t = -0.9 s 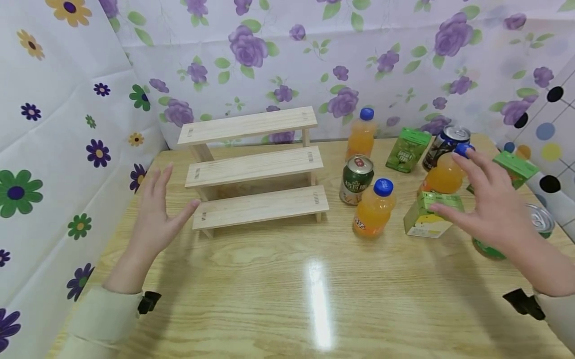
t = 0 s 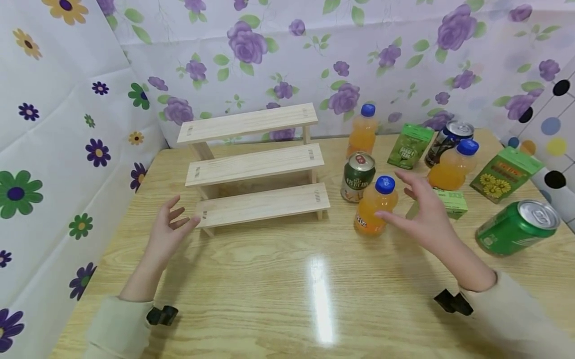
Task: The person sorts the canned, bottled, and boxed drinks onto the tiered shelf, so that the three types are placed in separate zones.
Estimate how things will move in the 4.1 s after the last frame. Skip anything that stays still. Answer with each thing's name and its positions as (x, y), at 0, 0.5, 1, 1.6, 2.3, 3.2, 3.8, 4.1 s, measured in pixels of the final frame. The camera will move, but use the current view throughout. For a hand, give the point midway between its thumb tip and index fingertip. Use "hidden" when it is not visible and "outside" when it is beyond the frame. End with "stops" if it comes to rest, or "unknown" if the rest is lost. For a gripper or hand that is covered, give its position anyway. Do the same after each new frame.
orange soda bottle with blue cap: (376, 207) (376, 207) (376, 207) (374, 210) (361, 182) (314, 111) (255, 83) (222, 78)
left hand: (187, 204) (189, 213) (192, 215) (194, 216) stops
right hand: (379, 192) (371, 193) (369, 195) (368, 198) (356, 169) (305, 98) (243, 63) (210, 57)

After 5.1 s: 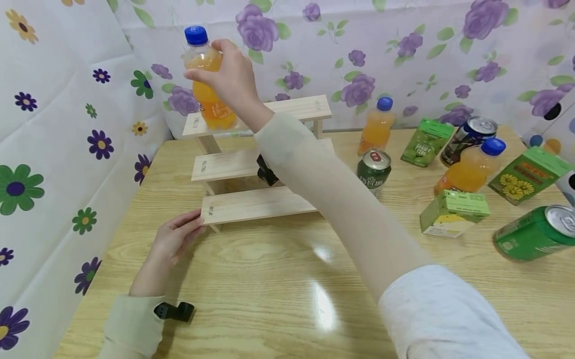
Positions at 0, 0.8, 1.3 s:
right hand: (197, 60) (200, 56) (268, 32)

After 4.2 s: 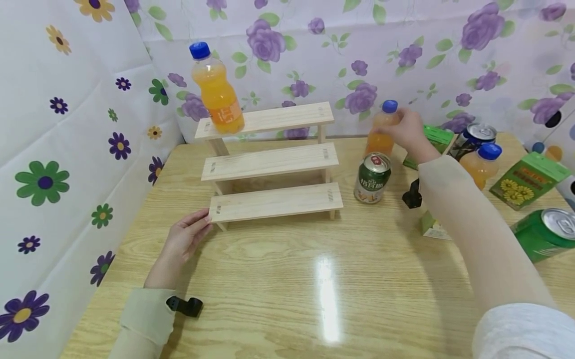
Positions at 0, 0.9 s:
orange soda bottle with blue cap: (383, 130) (374, 66)
right hand: (380, 118) (370, 51)

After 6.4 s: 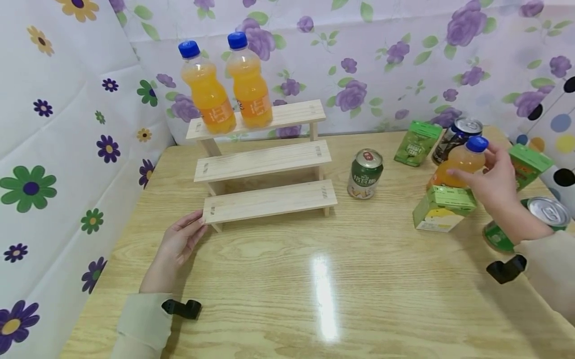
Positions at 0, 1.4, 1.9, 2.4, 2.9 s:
orange soda bottle with blue cap: (459, 166) (461, 144) (453, 104) (416, 71) (374, 54)
right hand: (456, 152) (454, 126) (447, 86) (416, 51) (379, 25)

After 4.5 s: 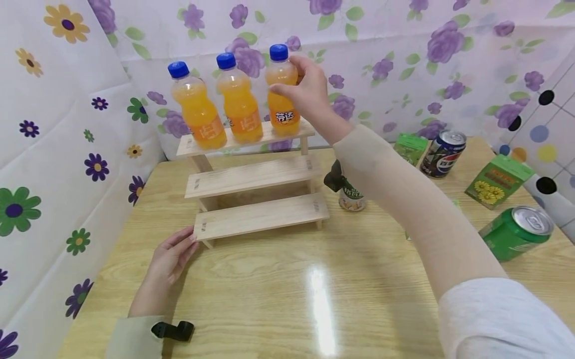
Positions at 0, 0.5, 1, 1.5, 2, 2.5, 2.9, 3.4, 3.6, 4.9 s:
dark green and white drink can: (351, 196) (351, 196) (351, 196) (351, 196) (351, 196) (351, 196) (351, 196) (356, 189) (357, 188) (324, 149)
right hand: (277, 74) (274, 74) (288, 71) (325, 99) (346, 136) (352, 161) (354, 174) (351, 178) (352, 177) (320, 137)

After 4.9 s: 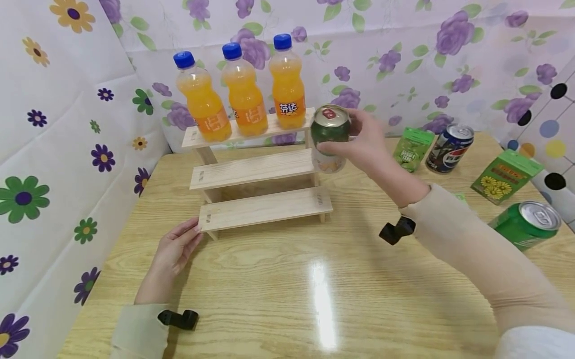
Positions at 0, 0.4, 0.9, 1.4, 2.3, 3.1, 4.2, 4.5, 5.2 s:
dark green and white drink can: (330, 139) (284, 137) (234, 147) (217, 149) (211, 154) stops
right hand: (325, 130) (279, 129) (232, 140) (215, 144) (210, 148) (222, 139) (360, 91) (402, 84) (446, 102)

